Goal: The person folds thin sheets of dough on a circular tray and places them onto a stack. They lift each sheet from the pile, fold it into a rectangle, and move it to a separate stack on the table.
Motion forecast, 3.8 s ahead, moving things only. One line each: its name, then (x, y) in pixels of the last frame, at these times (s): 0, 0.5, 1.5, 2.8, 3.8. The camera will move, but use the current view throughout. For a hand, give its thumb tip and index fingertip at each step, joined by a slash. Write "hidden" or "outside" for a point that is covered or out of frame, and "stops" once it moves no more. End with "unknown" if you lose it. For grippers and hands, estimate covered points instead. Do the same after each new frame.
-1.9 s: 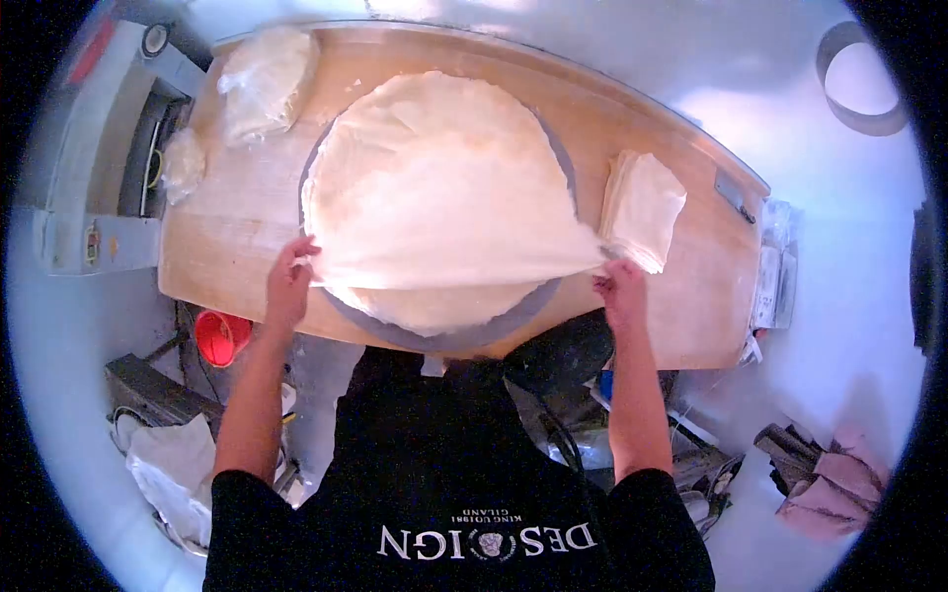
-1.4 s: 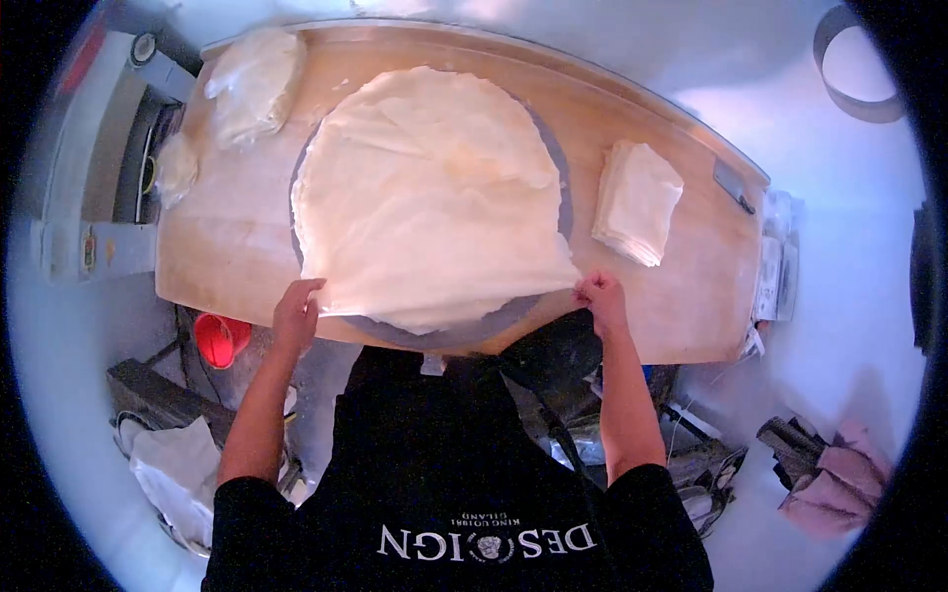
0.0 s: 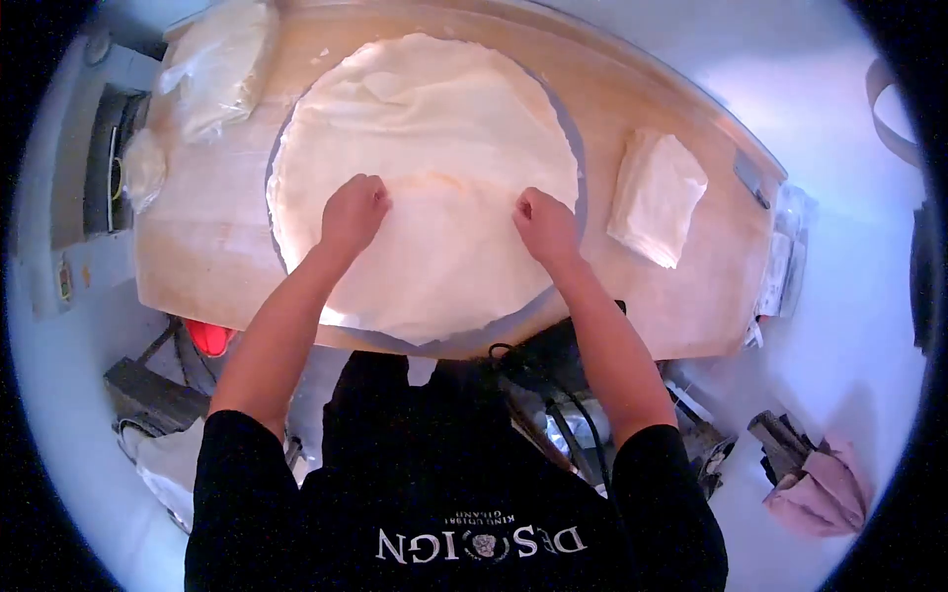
thin pale dough sheet: (441, 249) (449, 253) (403, 268) (433, 262) (520, 298)
left hand: (385, 203)/(379, 200) (464, 303)/(477, 263) (451, 362)/(450, 343) (440, 327)/(447, 310) (429, 318)/(433, 304)
right hand: (520, 214)/(526, 213) (558, 273)/(560, 252) (440, 288)/(438, 277) (477, 293)/(479, 297) (536, 308)/(537, 289)

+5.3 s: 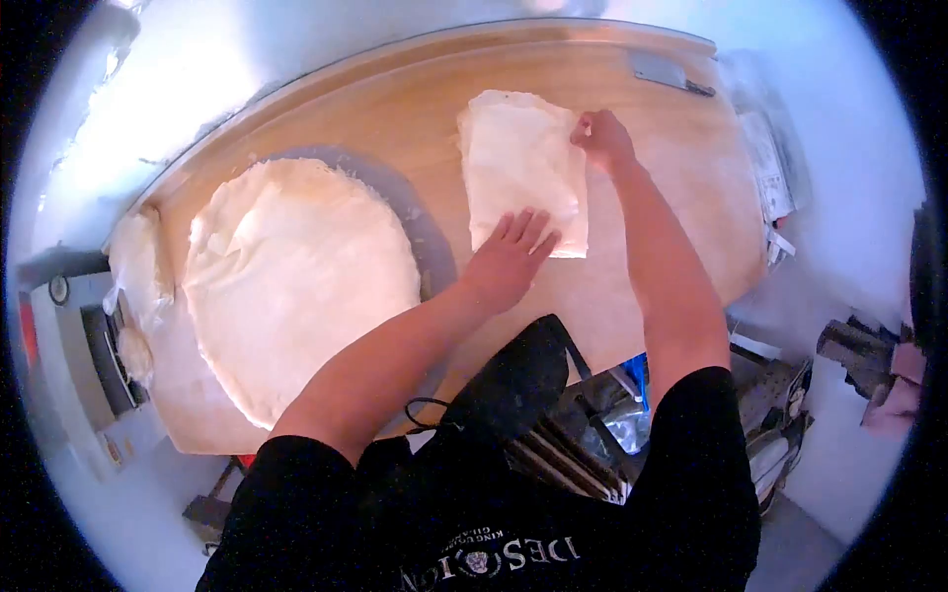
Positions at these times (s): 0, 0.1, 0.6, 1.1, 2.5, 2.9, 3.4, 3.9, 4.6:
thin pale dough sheet: (526, 175) (525, 173) (516, 169) (507, 186) stops
thin pale dough sheet: (299, 281) (299, 281) (299, 281) (307, 294) (343, 493) (177, 266) (304, 276) (300, 288) (328, 278)
left hand: (532, 278)/(554, 231) (531, 272)/(553, 231) (525, 276)/(544, 248) (297, 398)/(296, 386) (172, 488)/(163, 471) (56, 363)/(54, 348) (221, 436)/(215, 429) (217, 410)/(207, 391) (257, 388)/(256, 376)
right hand: (575, 142)/(577, 129) (577, 143)/(583, 126) (527, 182)/(543, 149) (310, 216)/(312, 196) outside (114, 359)/(70, 299) (376, 360)/(355, 349) (372, 339)/(363, 317) (434, 285)/(437, 260)

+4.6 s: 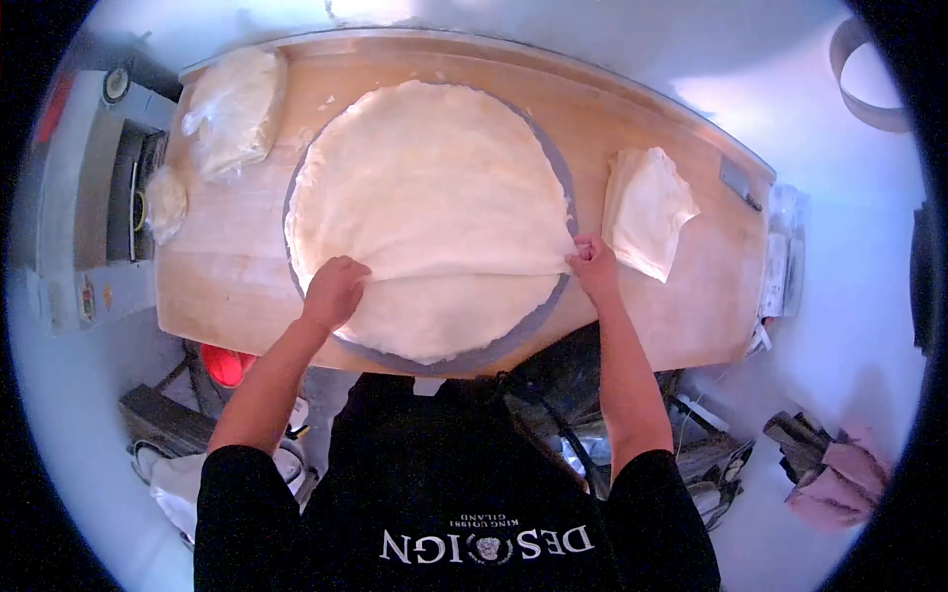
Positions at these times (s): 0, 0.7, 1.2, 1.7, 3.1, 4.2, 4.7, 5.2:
thin pale dough sheet: (441, 215) (441, 216) (404, 216) (407, 225) (447, 219) (604, 278) (652, 215) (650, 211)
left hand: (359, 286)/(366, 274) (483, 316)/(492, 268) (475, 312)/(483, 285) (422, 315)/(419, 287) (435, 224)/(421, 178) (586, 271)/(575, 253) (632, 239)/(626, 213) (629, 281)/(649, 257)
right hand: (568, 258)/(577, 241) (562, 253)/(570, 255) (430, 252)/(433, 241) (464, 223)/(464, 208) (471, 271)/(481, 266) (650, 281)/(641, 262) (665, 254)/(672, 244) (653, 180)/(682, 180)

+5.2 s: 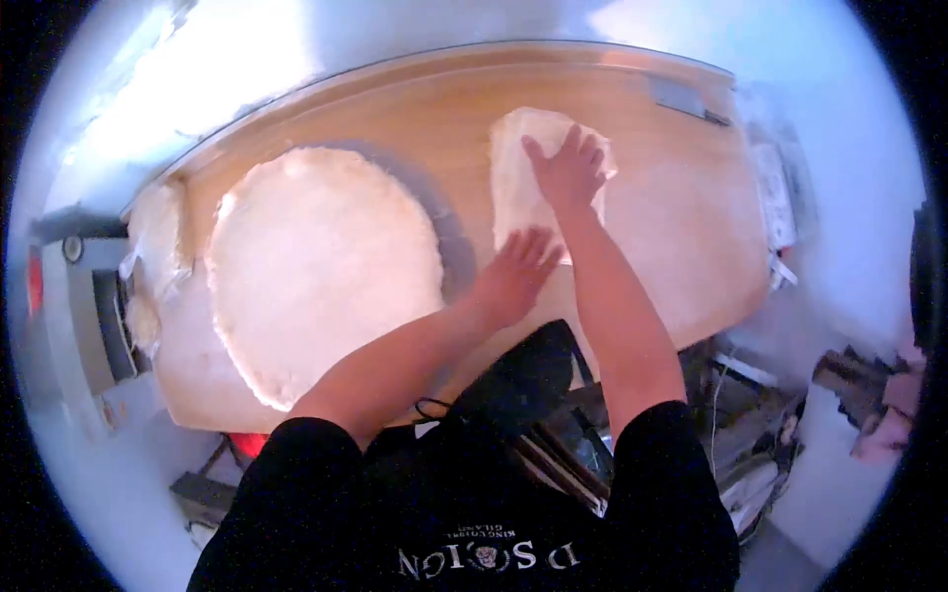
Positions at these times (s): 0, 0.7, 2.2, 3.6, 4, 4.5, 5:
thin pale dough sheet: (548, 185) (506, 194) stops
thin pale dough sheet: (323, 269) (323, 269) (321, 282) (310, 285) (292, 265) (276, 288) (274, 295)
left hand: (536, 284)/(553, 246) (382, 348)/(383, 329) (319, 401)/(321, 391) (313, 381)/(315, 371) (278, 296)/(278, 282) (261, 281)/(272, 275) (285, 223)/(283, 218)
right hand: (528, 148)/(575, 129) (437, 207)/(448, 201) (425, 253)/(435, 255) (324, 280)/(329, 266) (279, 329)/(278, 308) (267, 346)/(260, 311) (257, 374)/(241, 337)

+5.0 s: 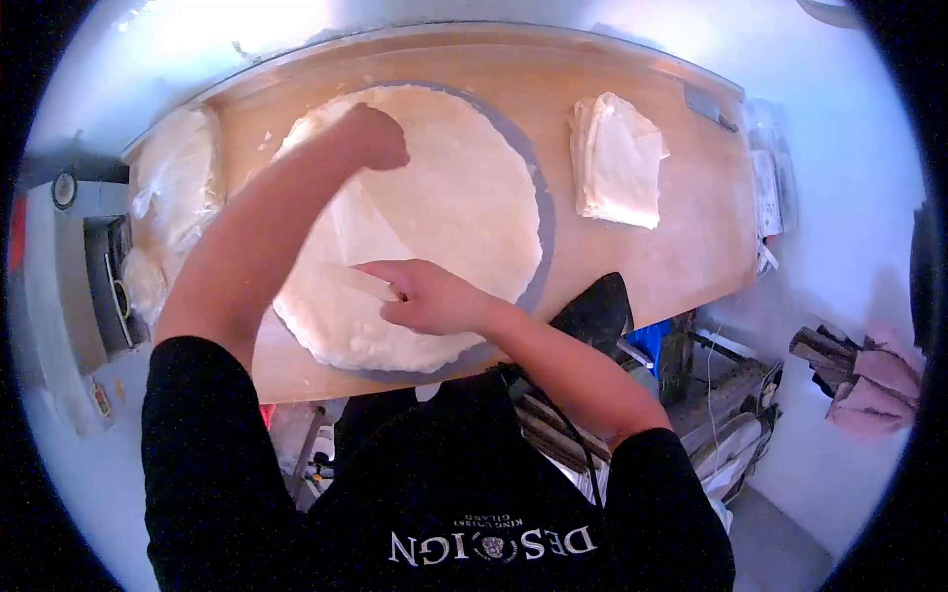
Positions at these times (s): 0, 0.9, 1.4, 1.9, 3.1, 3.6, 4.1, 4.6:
thin pale dough sheet: (344, 237) (322, 259) (337, 295) (338, 337) (317, 217) (392, 257) (381, 219) (401, 224)
left hand: (395, 153)/(383, 149) (268, 157)/(305, 142) (310, 218)/(319, 191) (287, 299)/(280, 286) (189, 352)/(178, 333) (321, 393)/(321, 379) (287, 279)/(273, 252) (333, 326)/(336, 317)
right hand: (391, 312)/(359, 270) (414, 352)/(367, 322) (427, 399)/(368, 374) (452, 439)/(401, 416) (607, 213)/(614, 196) (560, 301)/(560, 295) (503, 183)/(514, 179) (526, 194)/(532, 193)

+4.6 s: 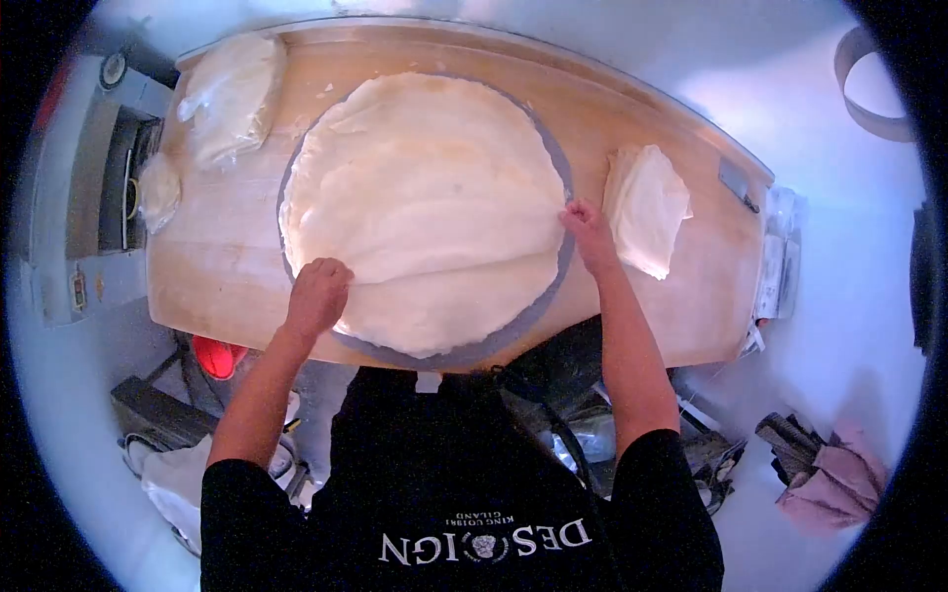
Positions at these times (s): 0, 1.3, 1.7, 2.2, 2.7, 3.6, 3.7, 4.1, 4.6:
thin pale dough sheet: (438, 207) (399, 213) (391, 217) (394, 217) (413, 213) (439, 209) stops
left hand: (342, 285)/(348, 277) (467, 300)/(471, 277) (447, 298)/(444, 261) (324, 280)/(323, 289) (384, 274)/(371, 276) (381, 198)/(397, 188) (390, 178)/(401, 168) (409, 163)/(413, 151) (408, 198)/(415, 167)
right hand: (560, 215)/(565, 216) (426, 246)/(433, 241) (468, 177)/(475, 177) (441, 261)/(443, 232) (425, 278)/(419, 258) (459, 268)/(460, 254) (461, 265)/(464, 260) (470, 266)/(487, 268) (465, 253)/(488, 247)

